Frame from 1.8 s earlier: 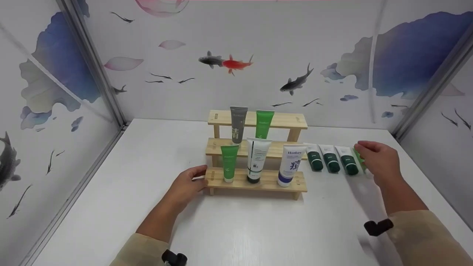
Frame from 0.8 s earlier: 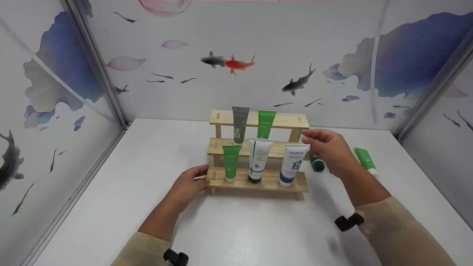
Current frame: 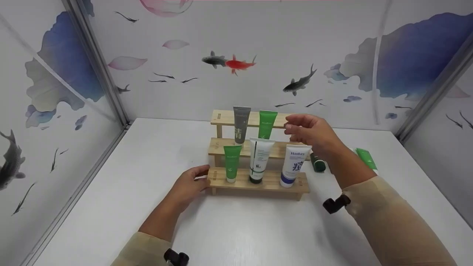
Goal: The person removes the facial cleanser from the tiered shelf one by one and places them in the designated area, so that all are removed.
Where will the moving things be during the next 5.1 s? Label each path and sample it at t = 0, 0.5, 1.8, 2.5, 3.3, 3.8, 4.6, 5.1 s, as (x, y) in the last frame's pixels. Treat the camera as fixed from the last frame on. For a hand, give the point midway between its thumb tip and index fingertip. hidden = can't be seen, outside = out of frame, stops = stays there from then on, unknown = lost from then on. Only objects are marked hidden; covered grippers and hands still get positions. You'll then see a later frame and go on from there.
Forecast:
bright green tube with white cap: (267, 126) (267, 126) (298, 125) (344, 137) (387, 157) (392, 160) (389, 173) (390, 175)
right hand: (288, 125) (278, 121) (305, 116) (354, 127) (394, 143) (400, 146) (397, 163) (398, 166)

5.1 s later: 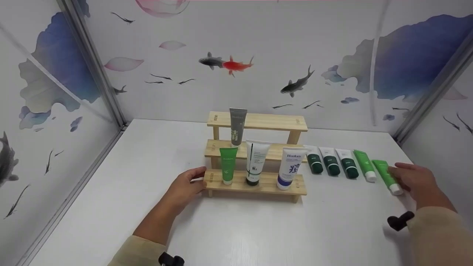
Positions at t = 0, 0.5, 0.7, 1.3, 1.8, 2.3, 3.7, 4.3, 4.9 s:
right hand: (395, 167) (395, 169) (395, 168) (391, 151) (367, 143) (341, 137) (273, 113) (255, 113) (244, 118)

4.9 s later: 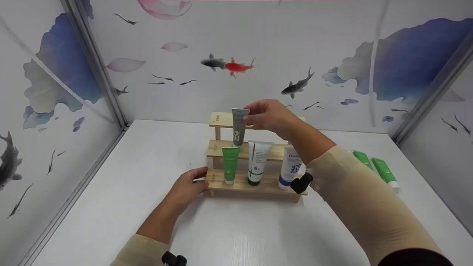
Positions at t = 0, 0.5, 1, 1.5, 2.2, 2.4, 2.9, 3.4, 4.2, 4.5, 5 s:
gray tube with white cap: (239, 128) (246, 125) (283, 121) (315, 128) (330, 163) (329, 175) (329, 195) (329, 198) (332, 201) stops
right hand: (246, 118) (258, 114) (294, 108) (327, 116) (338, 147) (336, 157) (332, 175) (331, 179) (337, 181) (339, 178) (332, 170)

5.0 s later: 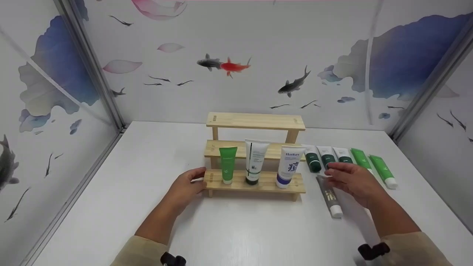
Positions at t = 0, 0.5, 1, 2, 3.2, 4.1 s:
white tube with blue band and lettering: (288, 167) (288, 167) (288, 167) (288, 167) (341, 168) (354, 189)
right hand: (330, 168) (317, 165) (303, 163) (292, 166) (345, 166) (359, 185)

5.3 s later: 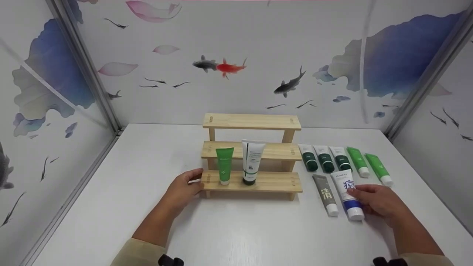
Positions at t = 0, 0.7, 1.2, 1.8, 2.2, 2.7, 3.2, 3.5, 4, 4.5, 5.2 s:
white tube with dark green cap: (252, 163) (252, 163) (252, 163) (252, 163) (252, 163) (252, 163) (252, 163) (252, 163) (252, 163) (251, 163) (265, 158)
right hand: (353, 189) (354, 190) (355, 190) (359, 184) (349, 175) (317, 174) (286, 171) (271, 170) (264, 167) (256, 166) (269, 161)

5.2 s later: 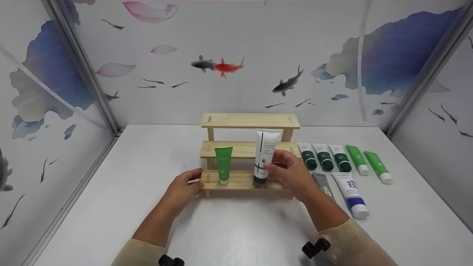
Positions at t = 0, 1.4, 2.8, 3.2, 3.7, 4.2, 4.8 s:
white tube with dark green cap: (265, 157) (346, 162) (374, 191) (375, 195) stops
right hand: (268, 160) (351, 165) (378, 189) (380, 192) (380, 194) (381, 193) (386, 189)

